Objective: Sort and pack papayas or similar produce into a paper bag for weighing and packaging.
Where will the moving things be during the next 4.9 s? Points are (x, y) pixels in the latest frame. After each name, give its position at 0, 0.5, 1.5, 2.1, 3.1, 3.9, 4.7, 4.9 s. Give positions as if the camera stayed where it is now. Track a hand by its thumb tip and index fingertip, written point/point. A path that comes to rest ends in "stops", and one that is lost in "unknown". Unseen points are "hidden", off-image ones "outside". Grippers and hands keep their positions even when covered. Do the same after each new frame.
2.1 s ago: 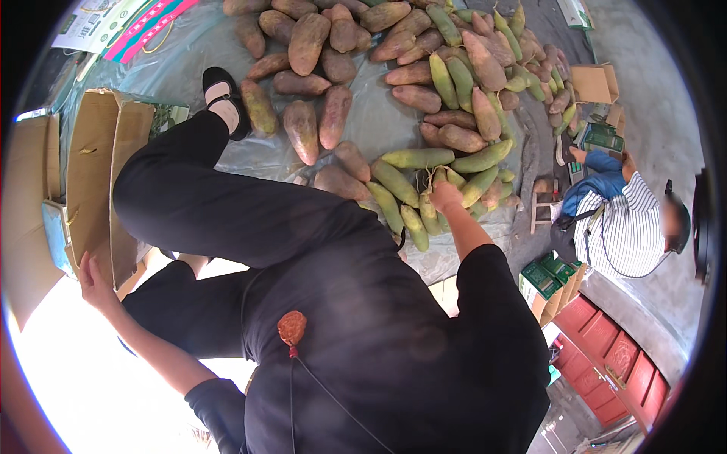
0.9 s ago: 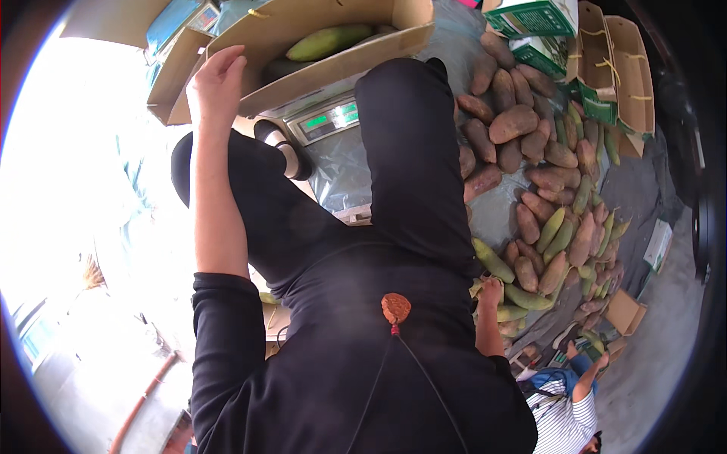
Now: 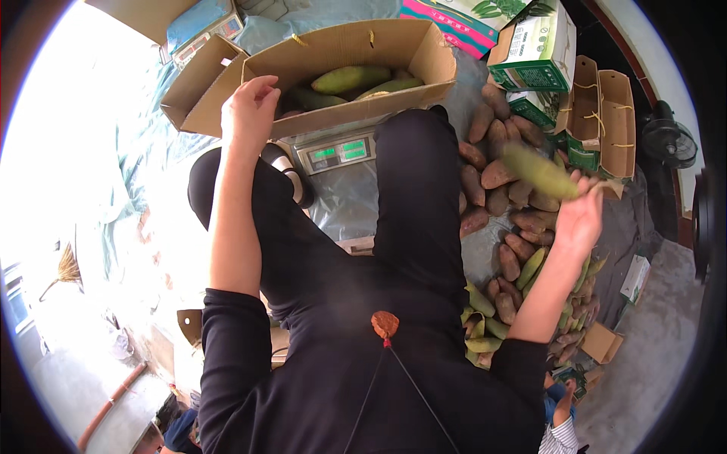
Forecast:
brown cardboard gift box with yellow handles: (346, 77) (346, 77) (341, 79) (279, 93) (223, 273) (265, 300) stops
long green radish: (540, 173) (328, 99) (328, 99) (328, 99) (328, 99) hidden hidden hidden
left hand: (276, 91)/(275, 78) (275, 95)/(273, 80) (259, 98)/(244, 114) (221, 136)/(212, 144) (176, 286)/(162, 285) (220, 149)/(218, 131) (318, 102)/(325, 79) (311, 106)/(316, 85)
right hand: (595, 188)/(592, 179) (420, 17)/(422, 14) (439, 62)/(453, 68) (390, 42)/(406, 41) (210, 215)/(222, 211) (517, 154)/(515, 156) (604, 171)/(610, 176) (607, 166)/(616, 172)

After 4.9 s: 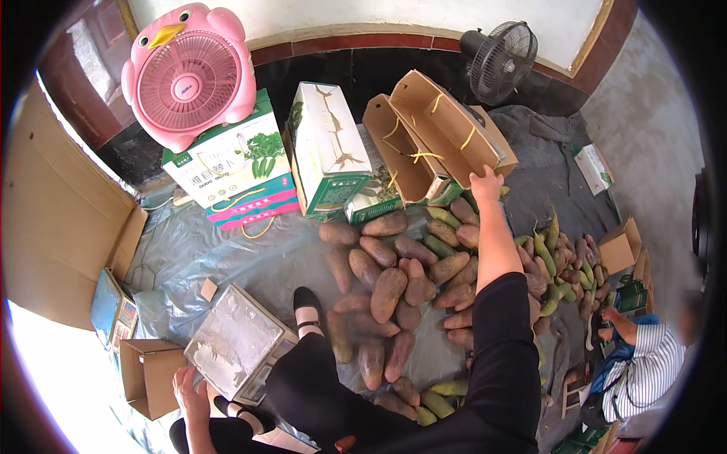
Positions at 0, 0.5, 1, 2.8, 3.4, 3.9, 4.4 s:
brown cardboard gift box with yellow handles: (445, 127) (456, 139) (532, 279) (208, 356) stops
left hand: (203, 387)/(194, 371) (204, 389)/(194, 371) (203, 383)/(192, 365) (215, 410)/(200, 390) (214, 408)/(207, 389) (211, 406)/(210, 389) (217, 402)/(215, 390)
right hand: (471, 175)/(486, 165) (489, 189)/(506, 182) (583, 315)/(593, 299) (278, 292)/(270, 269) (427, 368)/(429, 362) (433, 397)/(429, 387) (435, 401)/(434, 391)

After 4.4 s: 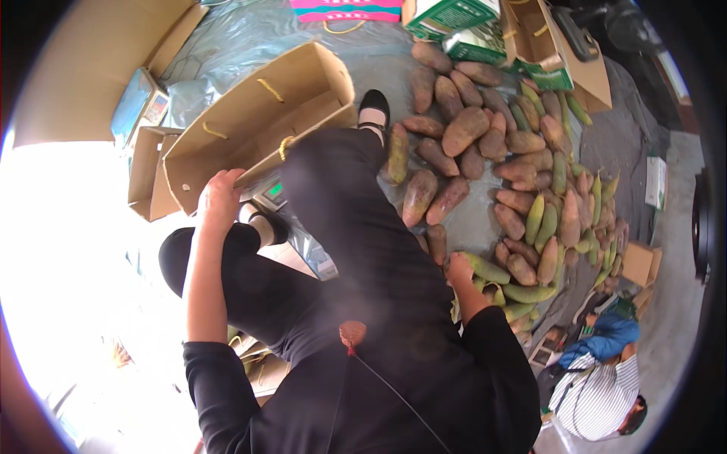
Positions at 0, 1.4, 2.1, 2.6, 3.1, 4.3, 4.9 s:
long green radish: hidden (272, 113) (313, 99) stops
long green radish: (440, 282) (440, 282) (440, 282) (437, 289) hidden (307, 68) hidden
left hand: (238, 189)/(241, 173) (228, 186)/(235, 174) (230, 180)/(227, 168) (223, 181)/(222, 174) (230, 183)/(228, 174) (235, 185)/(240, 178) (230, 180)/(235, 172)
right hand: (451, 271)/(454, 259) (269, 103)/(280, 78) (464, 199)/(469, 190) (431, 282)/(438, 267) (431, 283)/(434, 273) (358, 58)/(370, 23) (325, 91)/(325, 81)

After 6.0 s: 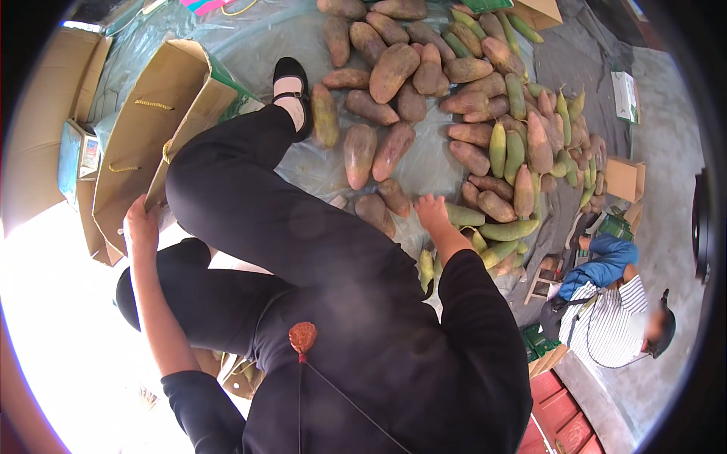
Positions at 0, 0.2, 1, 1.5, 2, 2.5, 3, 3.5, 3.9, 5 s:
long green radish: (463, 215) (463, 215) (452, 184) (326, 0) (141, 153) hidden hidden hidden hidden (170, 161)
long green radish: (498, 254) (498, 254) (498, 254) (498, 254) (498, 254) (498, 254) (498, 254) (498, 254) (494, 253) (432, 206)
left hand: (152, 206)/(147, 195) (153, 208)/(149, 197) (163, 210)/(164, 199) (166, 203)/(168, 194) (164, 202)/(168, 194) (154, 201)/(156, 187) (158, 203)/(152, 189) (152, 206)/(150, 194) (153, 206)/(148, 195) (165, 207)/(168, 200)
right hand: (424, 213)/(420, 207) (420, 211)/(418, 206) (462, 176)/(468, 165) outside (142, 116)/(155, 100) (305, 68)/(304, 63) (393, 218)/(391, 213) (468, 233)/(472, 228) (465, 238)/(469, 233) (450, 175)/(447, 175)

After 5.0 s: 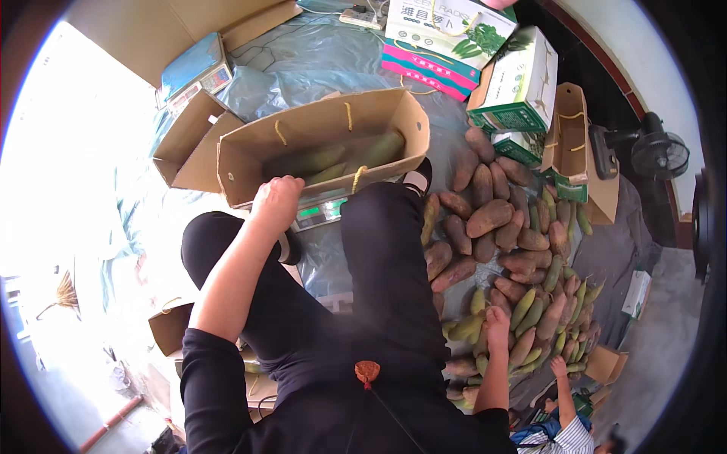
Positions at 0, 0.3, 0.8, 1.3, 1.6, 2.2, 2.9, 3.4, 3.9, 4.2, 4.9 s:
long green radish: (466, 328) (506, 251) (405, 102) (336, 146) stops
long green radish: (420, 377) (420, 377) (420, 377) (420, 377) (420, 377) (420, 377) (438, 339) (446, 332) (461, 325) (514, 250) (315, 171)
left hand: (289, 196)/(295, 192) (294, 196)/(298, 192) (291, 195)/(298, 191) (292, 193)/(297, 189) (288, 188)/(296, 179) (284, 189)/(288, 171) (292, 196)/(294, 173) (286, 200)/(286, 180) (278, 197)/(277, 188) stops
right hand: (488, 312)/(485, 312) (541, 268)/(534, 265) (486, 63)/(464, 59) (367, 116)/(362, 103) (482, 169)/(476, 160) (474, 312)/(475, 309) (450, 326)/(463, 326) (456, 323)/(459, 324) (481, 316)/(477, 319) (558, 259)/(552, 252) (414, 124)/(409, 115)

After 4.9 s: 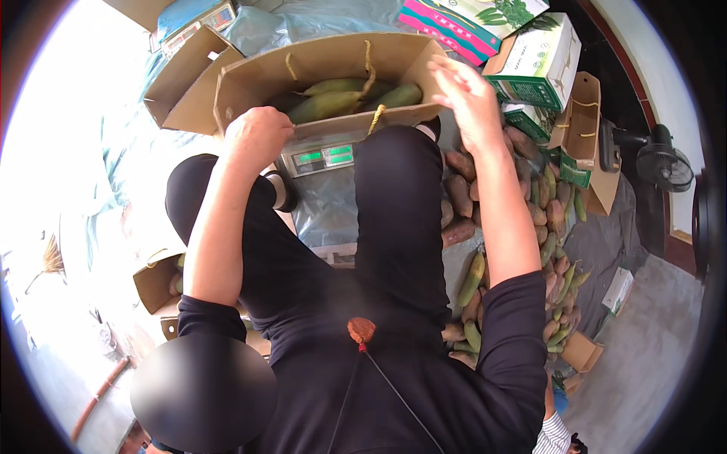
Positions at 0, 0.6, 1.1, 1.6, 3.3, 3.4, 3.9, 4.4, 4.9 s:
long green radish: (471, 279) (471, 279) (477, 271) (472, 265) (502, 246) (532, 215) (394, 56) (333, 85) (333, 85)
left hand: (289, 129)/(287, 126) (278, 123)/(277, 116) (284, 112)/(274, 109) (274, 101)/(258, 104) (291, 128)/(290, 120) (291, 125)/(292, 120) (291, 125)/(293, 118) (296, 125)/(296, 113) (293, 123)/(296, 104)
right hand: (447, 71)/(440, 63) (424, 260)/(423, 259) (454, 281)/(461, 282) (458, 277)/(474, 279) (524, 260)/(517, 252) (569, 246)/(560, 232) (503, 64)/(477, 48) (492, 223)/(492, 217) (438, 282)/(436, 278)

